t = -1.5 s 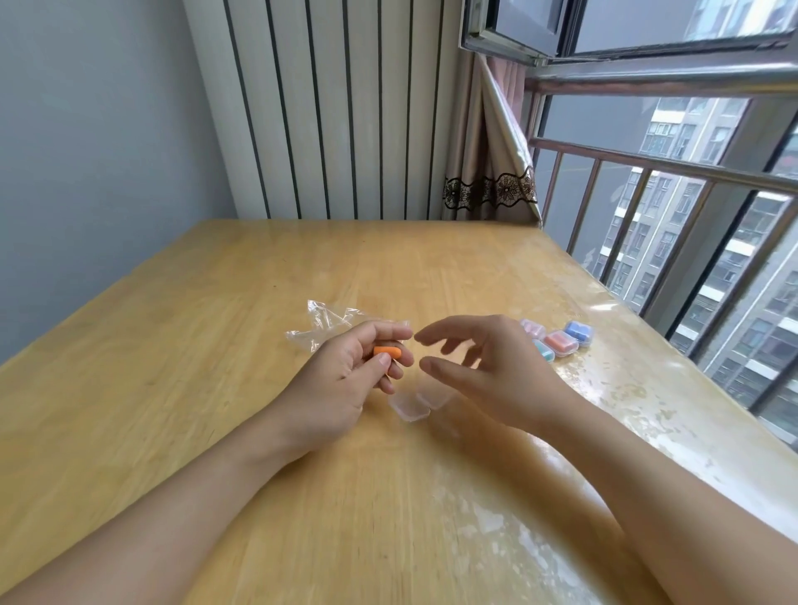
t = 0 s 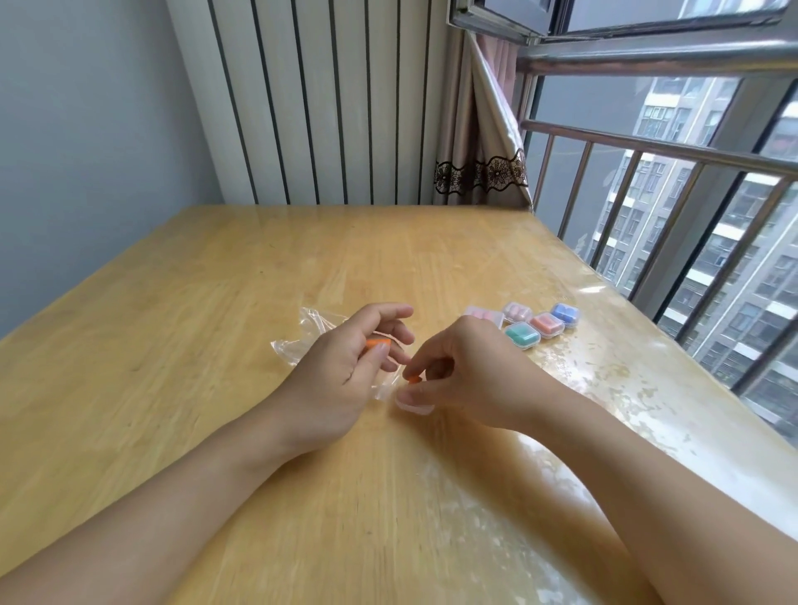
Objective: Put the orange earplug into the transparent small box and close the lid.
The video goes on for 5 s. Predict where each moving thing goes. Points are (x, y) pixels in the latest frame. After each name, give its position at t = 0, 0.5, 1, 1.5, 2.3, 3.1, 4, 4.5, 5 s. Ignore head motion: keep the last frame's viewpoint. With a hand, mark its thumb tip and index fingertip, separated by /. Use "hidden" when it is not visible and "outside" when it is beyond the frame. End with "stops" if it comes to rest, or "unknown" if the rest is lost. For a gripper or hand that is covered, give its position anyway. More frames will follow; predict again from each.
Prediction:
orange earplug: (379, 343) (399, 361) (416, 405) (411, 398) hidden (414, 398) (411, 391) hidden hidden
orange earplug: (414, 379) (425, 395) (433, 402) (432, 410) (430, 411) (428, 400) (424, 388) hidden hidden
small transparent lidded box: (413, 400) (413, 400) (413, 400) (427, 414) (430, 411) (428, 402) (420, 389) (418, 390) (417, 333)
left hand: (384, 341)/(415, 313) (415, 369)/(411, 337) (416, 391)/(432, 368) (425, 411)/(424, 369) (427, 421)/(441, 384) (429, 414)/(421, 361) (424, 416)/(410, 341) (423, 403)/(422, 354) (408, 347)/(409, 330)
right hand: (397, 396)/(407, 379) (424, 382)/(420, 380) (435, 390)/(423, 375) (433, 397)/(420, 374) (426, 395)/(423, 355) (417, 389)/(428, 372) (428, 366)/(422, 351) (427, 412)/(421, 383) (414, 348)/(411, 332)

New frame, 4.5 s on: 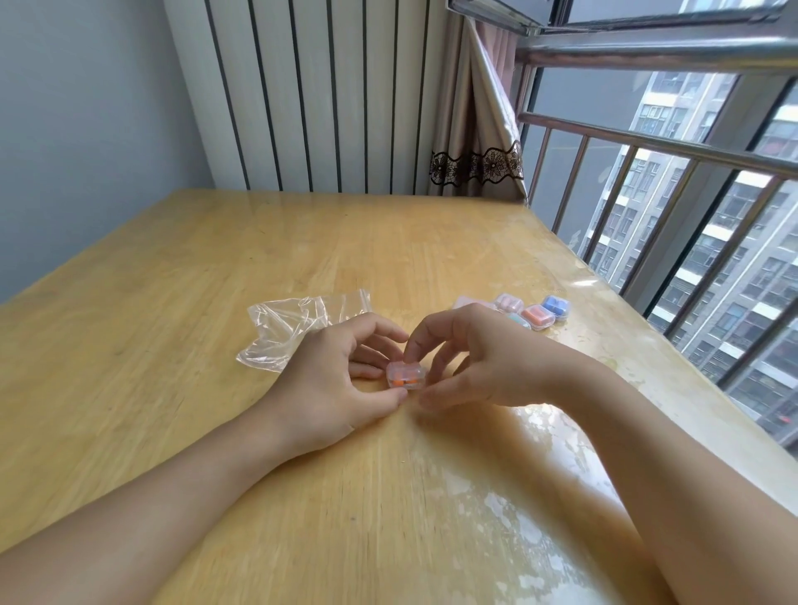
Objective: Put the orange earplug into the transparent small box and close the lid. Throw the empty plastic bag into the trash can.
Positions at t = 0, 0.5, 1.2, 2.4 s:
small transparent lidded box: (405, 375) (401, 323) (407, 331) hidden
clear plastic bag: (297, 328) (297, 328) (297, 328) (530, 385)
left hand: (411, 392)/(412, 342) (397, 334)/(399, 317) (396, 348)/(397, 313) (457, 323)/(452, 336)
right hand: (415, 400)/(409, 371) (403, 336)/(401, 320) (404, 334)/(414, 332) (530, 359)/(512, 344)

